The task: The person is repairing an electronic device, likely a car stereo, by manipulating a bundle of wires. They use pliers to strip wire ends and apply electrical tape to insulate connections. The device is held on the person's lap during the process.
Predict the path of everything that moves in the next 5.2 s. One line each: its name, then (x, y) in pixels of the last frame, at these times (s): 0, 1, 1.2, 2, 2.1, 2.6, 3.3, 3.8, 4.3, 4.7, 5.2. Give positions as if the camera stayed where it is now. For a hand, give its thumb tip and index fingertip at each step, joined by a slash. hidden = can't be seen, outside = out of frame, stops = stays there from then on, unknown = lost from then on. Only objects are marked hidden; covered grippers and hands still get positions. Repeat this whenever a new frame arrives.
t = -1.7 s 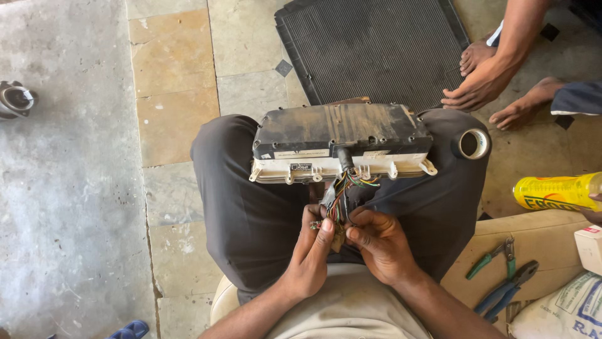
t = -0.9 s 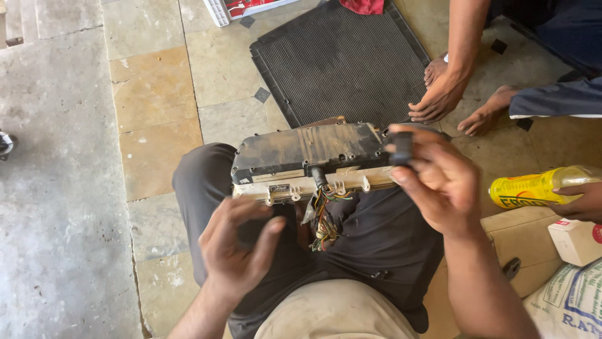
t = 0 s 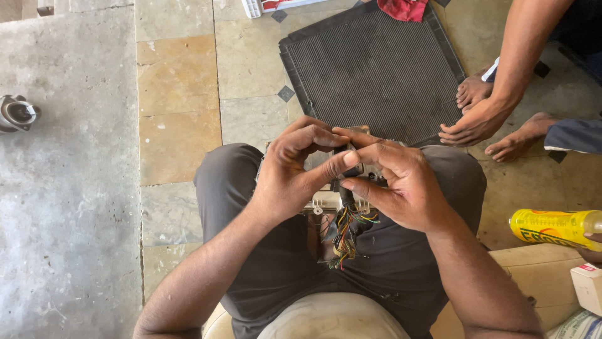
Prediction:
roll of black electrical tape: (349, 161) (363, 155) (362, 155) (363, 168) (363, 167) (369, 157) (386, 144) (394, 129) (389, 123) (388, 99) (386, 53)
strip of black electrical tape: hidden hidden hidden hidden hidden hidden (350, 132) (338, 123) (348, 130) (359, 99) (328, 69)
left hand: (355, 164)/(346, 147) (344, 156)/(352, 138) (344, 154)/(351, 139) (347, 179)/(344, 161) (341, 175)/(342, 158) (349, 162)/(347, 147) (325, 129)/(318, 122) (307, 119)/(298, 112) (295, 92)/(299, 77) (366, 84)/(363, 97) (369, 45)/(354, 59)
right hand: (346, 186)/(346, 160) (352, 178)/(358, 155) (351, 178)/(358, 155) (356, 192)/(353, 173) (355, 194)/(353, 173) (359, 184)/(360, 162) (397, 147)/(400, 157) (374, 132)/(405, 143) (373, 130)/(366, 112) (370, 106)/(361, 50) (374, 57)/(370, 61)

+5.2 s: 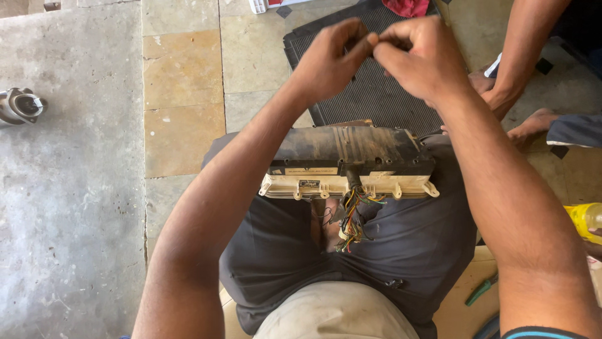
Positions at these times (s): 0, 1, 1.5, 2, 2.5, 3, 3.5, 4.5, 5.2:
roll of black electrical tape: (392, 47) (510, 113) (472, 160) (474, 172) stops
strip of black electrical tape: (336, 61) (280, 5) (289, 188) (352, 291) (401, 267) (381, 262) (398, 260) (361, 258) (365, 263)
bundle of multicoloured wires: (352, 219) (352, 219) (352, 219) (352, 219) (352, 219) (344, 231) (341, 227) stops
left hand: (376, 38)/(361, 53) (297, 7)/(285, 17) (302, 196)/(293, 192) (344, 287)/(340, 265) (339, 294)/(335, 269) (353, 274)/(351, 254) (348, 272)/(356, 256) (354, 273)/(342, 242) (349, 275)/(349, 264)
right hand: (380, 51)/(377, 55) (507, 91)/(499, 92) (446, 157)/(468, 127) (330, 290)/(359, 285) (401, 272)/(405, 264) (388, 271)/(383, 265) (403, 270)/(396, 265) (366, 265)/(372, 240) (367, 273)/(375, 246)

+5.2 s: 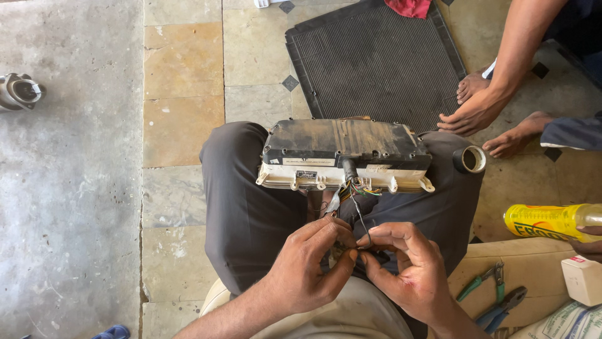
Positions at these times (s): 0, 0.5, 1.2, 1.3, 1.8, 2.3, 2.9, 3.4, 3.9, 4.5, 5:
strip of black electrical tape: (362, 249) (365, 257) (361, 249) (360, 249) (362, 239) (361, 236) (360, 240) (358, 250) (366, 246) hidden hidden
left hand: (347, 259)/(347, 247) (359, 269)/(361, 252) (351, 264)/(358, 248) (350, 262)/(353, 248) (353, 238)/(330, 231) (351, 251)/(354, 235) (350, 248)/(351, 235) (351, 251)/(353, 240) (357, 256)/(358, 240) (347, 262)/(350, 251) (346, 256)/(349, 245)
right hand: (364, 261)/(373, 233) (375, 252)/(372, 228) (371, 250)/(368, 242) (372, 250)/(367, 242) (368, 249)/(371, 241) (365, 246)/(366, 235) (358, 250)/(365, 239) (357, 261)/(363, 254) (381, 243)/(364, 246) (471, 210)/(457, 189) (456, 211)/(457, 197)

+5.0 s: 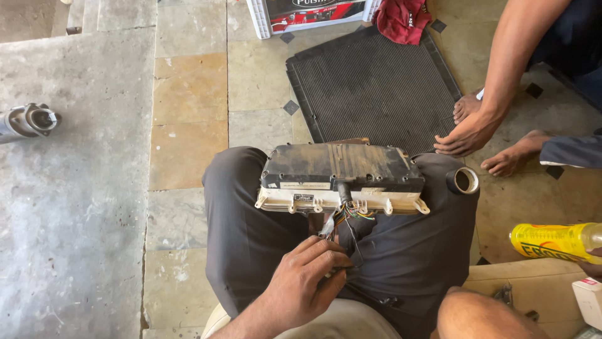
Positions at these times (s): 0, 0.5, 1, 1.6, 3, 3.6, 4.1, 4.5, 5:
strip of black electrical tape: hidden hidden hidden hidden (351, 244) (350, 253) (349, 254) (351, 262) (353, 253)
left hand: (343, 276)/(346, 266) (339, 278)/(341, 266) (343, 276)/(345, 265) (344, 278)/(346, 266) (344, 270)/(344, 253) (341, 268)/(343, 249) (338, 266)/(344, 251) (342, 266)/(344, 253) (344, 272)/(348, 254)
right hand: (455, 231)/(456, 216) (459, 232)/(463, 217) (460, 238)/(467, 223) (451, 234)/(460, 218) (363, 253)/(361, 246) (348, 265)/(352, 244) (345, 263)/(350, 254) (350, 271)/(354, 264) (358, 257)/(355, 268)

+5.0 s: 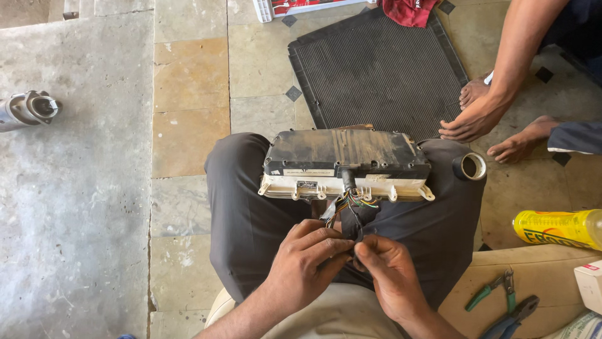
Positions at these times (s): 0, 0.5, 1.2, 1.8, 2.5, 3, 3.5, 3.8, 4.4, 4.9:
strip of black electrical tape: (357, 242) (353, 243) (357, 242) (358, 243) (352, 254) (353, 242) (356, 242) (351, 248) (354, 243) (357, 245)
left hand: (347, 260)/(351, 243) (344, 243)/(329, 232) (349, 256)/(350, 239) (349, 250)/(351, 239) (347, 261)/(350, 245) (344, 243)/(336, 225) (335, 270)/(351, 244) (343, 259)/(346, 240) (343, 254)/(350, 243) (353, 255)/(345, 244)
right hand: (361, 246)/(358, 256) (361, 253)/(357, 246) (357, 252)/(353, 231) (362, 250)/(362, 243) (369, 260)/(359, 254) (363, 250)/(358, 241) (363, 247)/(361, 243) (369, 243)/(361, 235) (366, 247)/(364, 244) (368, 247)/(363, 241)

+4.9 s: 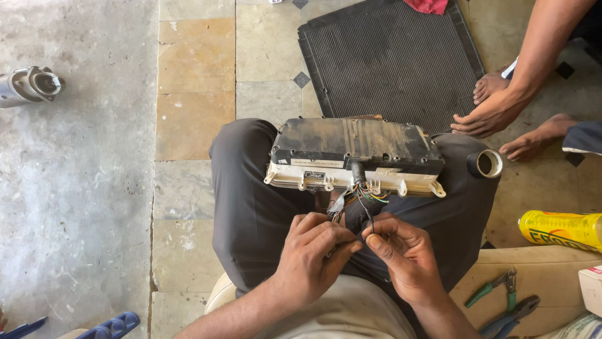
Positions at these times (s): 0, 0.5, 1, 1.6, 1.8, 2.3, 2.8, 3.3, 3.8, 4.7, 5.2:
bundle of multicoloured wires: (351, 207) (349, 205) (346, 210) (349, 210) (351, 207) (354, 220) (356, 220) (362, 218) stops
left hand: (358, 249)/(351, 238) (352, 238)/(351, 229) (350, 255)/(349, 240) (361, 260)/(359, 249) (356, 260)/(355, 239) (363, 265)/(367, 236) (358, 258)/(371, 230) (362, 248)/(378, 223) (359, 240)/(380, 222) (350, 269)/(374, 230) (352, 256)/(367, 228)
right hand: (373, 240)/(367, 234) (373, 242)/(367, 234) (367, 242)/(357, 240) (368, 247)/(356, 245) (378, 241)/(369, 237) (384, 241)/(386, 224) (359, 266)/(362, 248) (376, 256)/(386, 245) (389, 246)/(397, 237) (378, 266)/(384, 252) (386, 251)/(392, 245)

